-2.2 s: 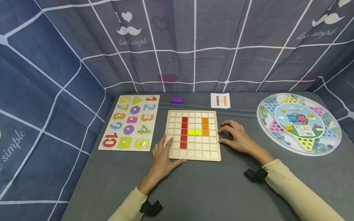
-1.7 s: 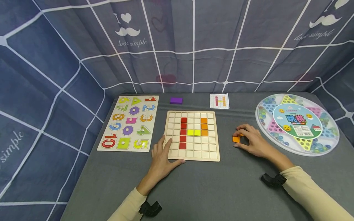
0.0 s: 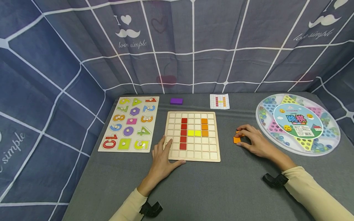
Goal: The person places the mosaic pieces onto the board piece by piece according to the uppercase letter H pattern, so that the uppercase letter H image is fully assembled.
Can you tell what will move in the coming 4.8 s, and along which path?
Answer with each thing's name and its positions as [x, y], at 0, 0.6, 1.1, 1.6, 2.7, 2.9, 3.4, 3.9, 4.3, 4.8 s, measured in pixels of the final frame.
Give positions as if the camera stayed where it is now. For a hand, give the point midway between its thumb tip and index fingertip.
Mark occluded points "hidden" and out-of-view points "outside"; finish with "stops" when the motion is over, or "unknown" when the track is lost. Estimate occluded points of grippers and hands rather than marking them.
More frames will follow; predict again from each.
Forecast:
orange square mosaic tile: [237, 140] [237, 140] [237, 140] [231, 137] [206, 139] stops

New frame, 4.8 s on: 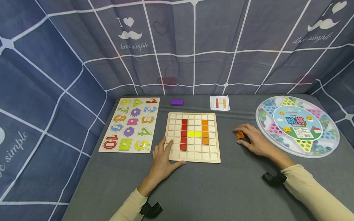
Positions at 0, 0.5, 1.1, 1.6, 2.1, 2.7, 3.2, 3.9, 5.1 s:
orange square mosaic tile: [240, 135] [240, 135] [241, 136] [241, 137] [241, 137] [241, 137] [234, 139] [208, 146] [205, 148]
right hand: [236, 137] [239, 137] [239, 137] [239, 138] [240, 138] [241, 138] [234, 141] [207, 149] [208, 146]

